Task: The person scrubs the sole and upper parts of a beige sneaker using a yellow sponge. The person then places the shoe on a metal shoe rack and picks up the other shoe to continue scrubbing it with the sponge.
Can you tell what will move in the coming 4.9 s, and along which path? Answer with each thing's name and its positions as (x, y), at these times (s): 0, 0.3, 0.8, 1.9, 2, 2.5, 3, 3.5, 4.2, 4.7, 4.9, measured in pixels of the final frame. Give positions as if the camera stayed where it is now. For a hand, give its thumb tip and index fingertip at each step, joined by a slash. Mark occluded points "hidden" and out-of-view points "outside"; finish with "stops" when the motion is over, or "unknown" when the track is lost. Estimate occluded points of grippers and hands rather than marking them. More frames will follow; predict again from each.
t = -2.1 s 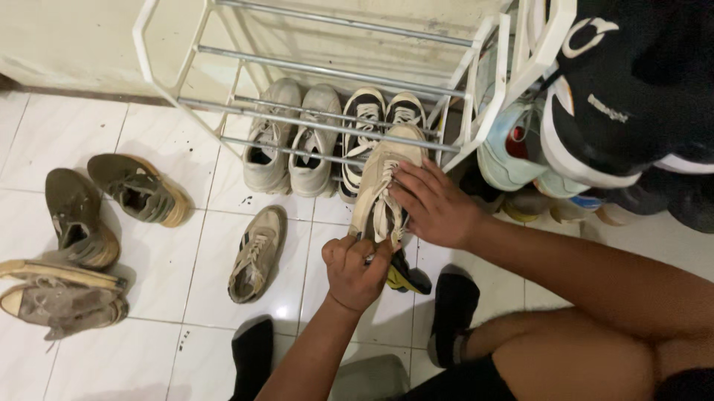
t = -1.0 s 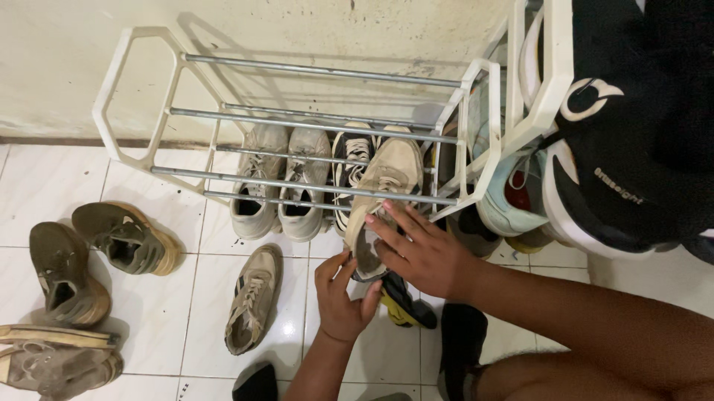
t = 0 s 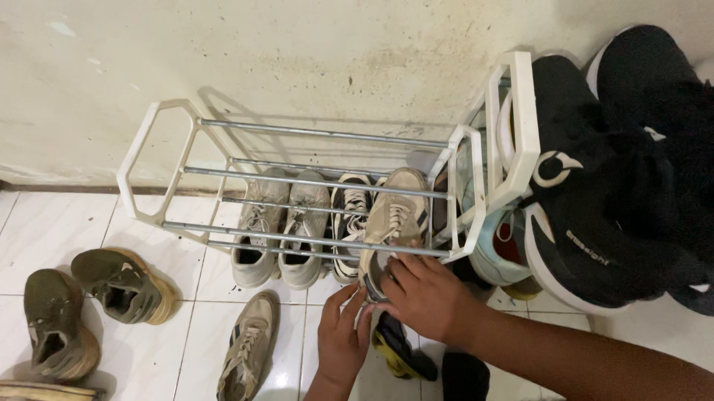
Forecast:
beige sneaker: (394, 228) (395, 212) (397, 211) (395, 250) stops
beige sneaker: (248, 348) (248, 348) (248, 348) (248, 348) (248, 348) (248, 348) (285, 306) (303, 323) (299, 332) stops
yellow and gray sponge cloth: (402, 350) (402, 350) (402, 350) (402, 350) (402, 350) (420, 314) (432, 289) (334, 301) (334, 295) (321, 321) (336, 295)
left hand: (367, 308)/(361, 286) (370, 302)/(369, 272) (386, 309)/(377, 274) (303, 331)/(310, 300) (272, 341)/(279, 309) (283, 358)/(283, 331) (293, 353)/(294, 339) (304, 372)/(308, 358) (305, 378)/(310, 357) (308, 373)/(311, 346) (309, 371)/(318, 345)
right hand: (381, 311)/(385, 276) (392, 285)/(387, 252) (398, 282)/(387, 248) (402, 318)/(374, 281) (406, 317)/(372, 288) (373, 314)/(357, 279) (442, 323)/(417, 289) (340, 317)/(327, 287) (346, 309)/(339, 278) (343, 347)/(322, 335) (351, 309)/(333, 297)

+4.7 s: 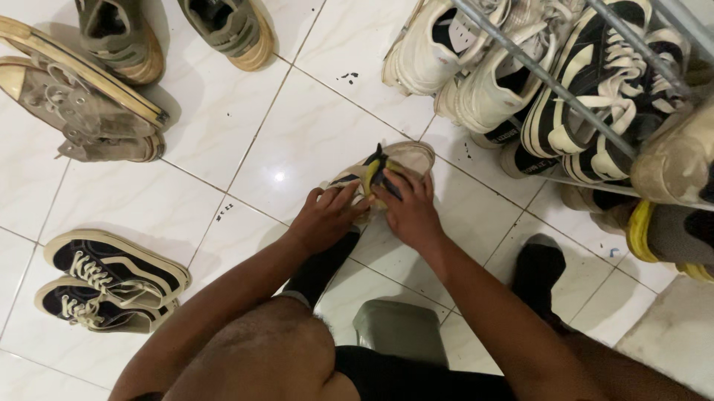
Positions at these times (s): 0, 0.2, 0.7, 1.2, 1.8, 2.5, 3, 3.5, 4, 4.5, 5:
beige sneaker: (374, 178) (366, 184) (364, 185) (362, 184) (362, 178) (364, 173) (361, 174) (352, 180) stops
yellow and gray sponge cloth: (379, 176) (411, 160) (386, 169) (384, 168) (387, 173) (396, 173) (403, 169) (391, 154) (394, 149) (419, 145) (410, 161)
right hand: (390, 212)/(376, 191) (418, 180)/(408, 160) (386, 204)/(373, 177) (387, 215)/(376, 171) (387, 207)/(387, 164) (388, 207)/(375, 178) (391, 203)/(379, 172) (385, 192)/(392, 144) (398, 174)/(397, 130) (418, 169)/(418, 136) (416, 187)/(406, 153)

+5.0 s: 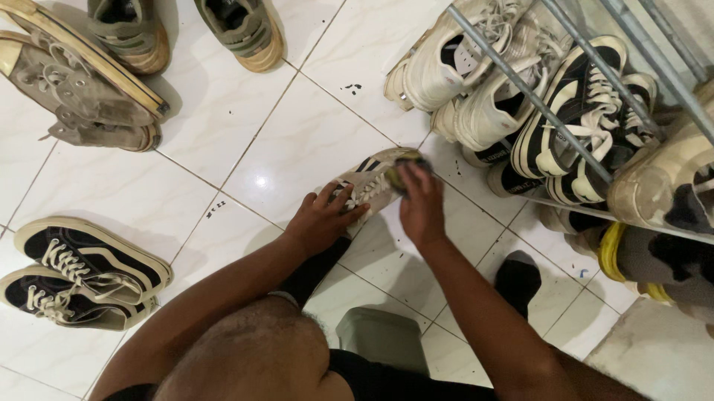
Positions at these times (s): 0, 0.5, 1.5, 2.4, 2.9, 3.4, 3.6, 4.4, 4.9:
beige sneaker: (370, 182) (374, 181) (370, 185) (367, 195) (369, 201) (360, 173) (366, 171) (379, 181) (382, 181)
yellow and gray sponge cloth: (406, 174) (386, 197) (382, 192) (394, 168) (373, 192) (376, 215) (377, 216) (403, 177) (411, 167)
left hand: (347, 229)/(366, 206) (346, 224)/(364, 205) (343, 233)/(328, 179) (339, 224)/(345, 201) (336, 223)/(346, 207) (337, 174)/(324, 161) (349, 183)/(347, 167) (351, 230)/(353, 180) (351, 223)/(357, 194)
right hand: (408, 199)/(401, 166) (392, 222)/(383, 194) (381, 217)/(383, 189) (395, 194)/(393, 162) (380, 212)/(376, 192) (383, 215)/(398, 191) (385, 215)/(398, 197) (405, 190)/(411, 167) (409, 187)/(418, 160)

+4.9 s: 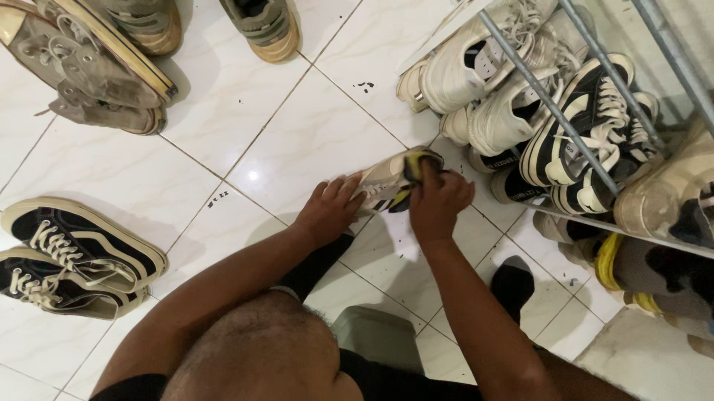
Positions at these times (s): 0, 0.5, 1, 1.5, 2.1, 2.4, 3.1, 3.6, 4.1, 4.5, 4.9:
beige sneaker: (387, 182) (392, 178) (388, 181) (386, 161) (381, 155) (382, 154) (382, 150) stops
yellow and gray sponge cloth: (417, 169) (388, 184) (400, 171) (402, 142) (402, 137) (402, 137) (382, 158) (399, 143) (363, 172) (369, 156) (366, 166)
left hand: (354, 221)/(361, 193) (352, 218)/(359, 193) (350, 229)/(367, 197) (355, 213)/(365, 174) (350, 215)/(358, 169) (348, 219)/(351, 174) (352, 223)/(350, 177) (352, 224)/(351, 179) stops
right hand: (414, 189)/(425, 162) (387, 200)/(376, 187) (386, 201)/(384, 170) (405, 169)/(395, 138) (396, 170)/(393, 132) (401, 170)/(395, 133) (393, 174)/(380, 150) (401, 163)/(405, 128) (374, 194)/(367, 172) (374, 176)/(371, 144) (374, 185)/(374, 157)

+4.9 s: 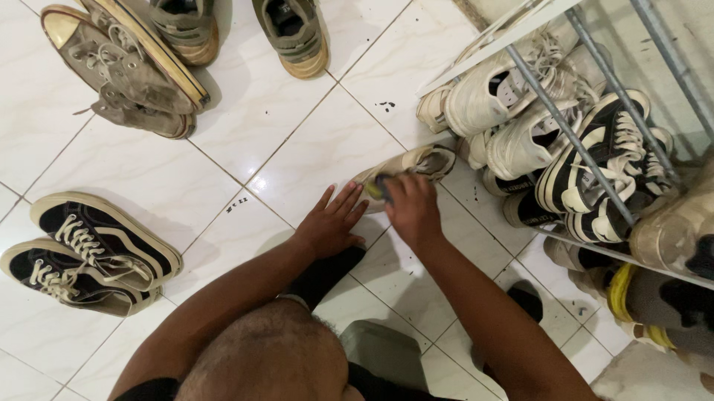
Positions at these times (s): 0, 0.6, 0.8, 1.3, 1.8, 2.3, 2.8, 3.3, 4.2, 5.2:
beige sneaker: (402, 172) (404, 173) (404, 173) (406, 171) (406, 173) (405, 174) (404, 174) (405, 175) (403, 186) (401, 189)
yellow and gray sponge cloth: (380, 186) (381, 195) (378, 198) (366, 179) (372, 186) (372, 190) (374, 192) (375, 182) (367, 217) (390, 190)
left hand: (363, 244)/(365, 202) (363, 244)/(365, 201) (363, 244)/(365, 201) (363, 243)/(361, 203) (361, 245)/(359, 206) (358, 241)/(355, 201) (356, 237)/(351, 205) (355, 234)/(351, 208) stops
right hand: (387, 205)/(389, 178) (386, 220)/(371, 195) (389, 219)/(376, 186) (375, 218)/(373, 175) (375, 215)/(379, 187) (375, 217)/(377, 183) (372, 203)/(382, 174) (389, 225)/(378, 194) (368, 228)/(363, 205) (389, 208)/(391, 183)

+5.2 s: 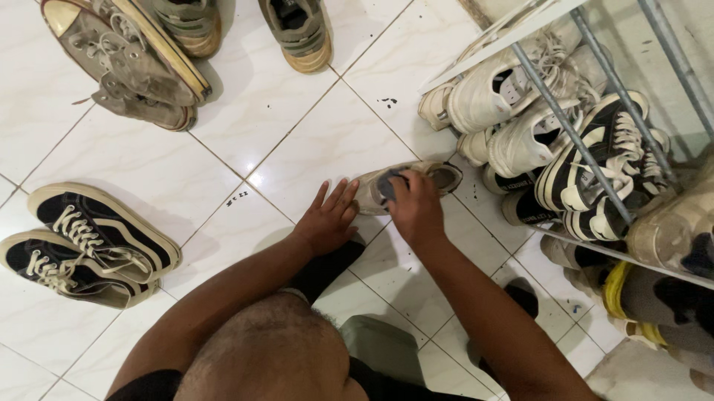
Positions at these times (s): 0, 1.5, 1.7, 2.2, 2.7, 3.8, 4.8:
yellow and gray sponge cloth: (392, 185) (381, 179) (370, 183) (379, 186) (392, 182) (404, 173) (419, 179)
right hand: (390, 203)/(392, 179) (388, 201)/(378, 181) (378, 210)/(369, 188) (383, 214)/(375, 193) (405, 213)/(393, 187) (414, 204)/(406, 175) (421, 210)/(421, 181)

